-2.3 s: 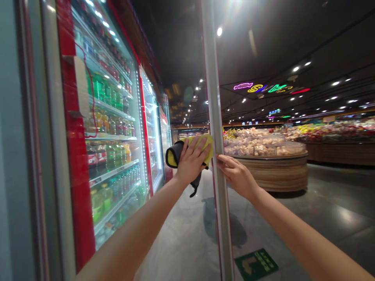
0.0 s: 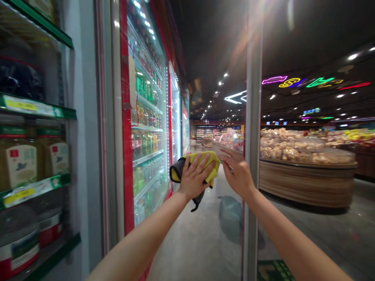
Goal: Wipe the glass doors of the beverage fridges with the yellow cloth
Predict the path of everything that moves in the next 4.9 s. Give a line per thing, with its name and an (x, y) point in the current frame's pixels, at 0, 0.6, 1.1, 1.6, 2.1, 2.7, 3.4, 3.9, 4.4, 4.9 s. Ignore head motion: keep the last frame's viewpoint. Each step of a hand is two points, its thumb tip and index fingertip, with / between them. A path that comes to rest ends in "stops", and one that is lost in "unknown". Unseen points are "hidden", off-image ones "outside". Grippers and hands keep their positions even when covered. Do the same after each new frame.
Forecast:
yellow and dark gray cloth: (195, 170) (176, 163) (167, 171) (151, 172) (128, 190) (115, 190) (115, 211) (151, 201) (170, 193) (191, 186)
left hand: (210, 177)/(213, 161) (191, 168)/(192, 152) (181, 176)/(183, 160) (164, 175)/(165, 160) (139, 189)/(148, 179) (129, 188)/(130, 174) (130, 208)/(129, 194) (164, 202)/(168, 190) (182, 200)/(187, 185) (200, 194)/(209, 182)
right hand: (226, 162)/(215, 157) (217, 171)/(206, 160) (200, 174)/(194, 163) (196, 181)/(185, 171) (196, 181)/(186, 170) (195, 181)/(184, 167) (195, 182)/(183, 166) (209, 181)/(191, 171) (216, 184)/(202, 176) (227, 190)/(213, 182)

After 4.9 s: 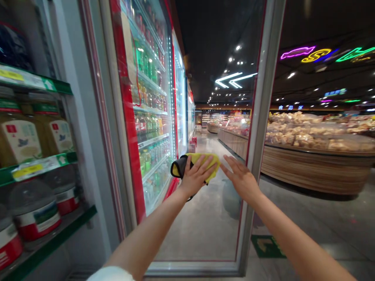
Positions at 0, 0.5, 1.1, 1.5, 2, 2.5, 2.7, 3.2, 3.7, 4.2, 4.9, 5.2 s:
yellow and dark gray cloth: (196, 168) (203, 159) (212, 175) (224, 169) (243, 151) (242, 158) (239, 184) (234, 156) (223, 169) (215, 175) (171, 185) (180, 190)
left hand: (205, 176)/(214, 164) (214, 169)/(223, 157) (220, 182)/(234, 174) (233, 180)/(248, 172) (253, 162)/(265, 148) (252, 173)/(263, 164) (249, 197)/(260, 194) (248, 166)/(253, 150) (234, 177)/(241, 163) (226, 185)/(234, 172) (186, 184)/(183, 171) (191, 194)/(196, 183)
right hand: (233, 173)/(219, 165) (241, 177)/(227, 169) (248, 183)/(239, 176) (255, 189)/(245, 182) (258, 192)/(247, 185) (265, 200)/(258, 198) (271, 203)/(261, 201) (277, 201)/(263, 196) (258, 195)/(247, 185) (243, 187)/(235, 171) (229, 198)/(219, 179) (219, 204)/(204, 184)

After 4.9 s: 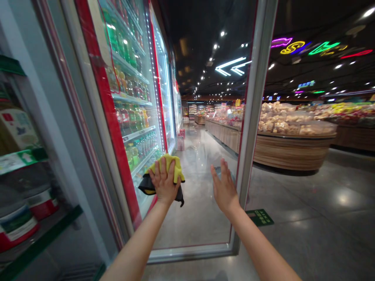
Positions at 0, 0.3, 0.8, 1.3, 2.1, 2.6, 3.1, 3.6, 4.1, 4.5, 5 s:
yellow and dark gray cloth: (163, 176) (172, 179) (154, 171) (150, 175) (125, 198) (108, 184) (108, 176) (133, 184) (159, 187) (178, 186) (198, 180)
left hand: (178, 174)/(174, 161) (183, 183)/(187, 171) (169, 174)/(167, 161) (164, 177)/(165, 165) (129, 198)/(131, 183) (126, 185)/(122, 170) (127, 174)/(120, 162) (149, 183)/(147, 171) (170, 188)/(177, 180) (187, 191)/(195, 182) (206, 184)/(214, 174)
right hand: (220, 182)/(210, 165) (210, 188)/(196, 171) (197, 183)/(188, 168) (192, 182)/(176, 169) (179, 189)/(166, 176) (178, 190)/(166, 177) (181, 188)/(165, 174) (180, 186)/(165, 174) (214, 187)/(205, 173) (218, 185)/(210, 172) (226, 186)/(219, 174)

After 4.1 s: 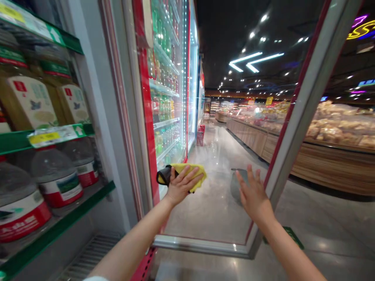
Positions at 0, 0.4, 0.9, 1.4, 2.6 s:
yellow and dark gray cloth: (182, 176) (201, 180) (224, 178) (224, 179) (259, 184)
left hand: (193, 181)/(201, 173) (209, 187)/(220, 180) (232, 184)/(243, 175) (234, 186)/(246, 178) (268, 192)/(283, 192)
right hand: (242, 190)/(234, 172) (247, 188)/(241, 172) (255, 191)/(250, 176) (254, 189)/(251, 179) (293, 207)/(285, 196)

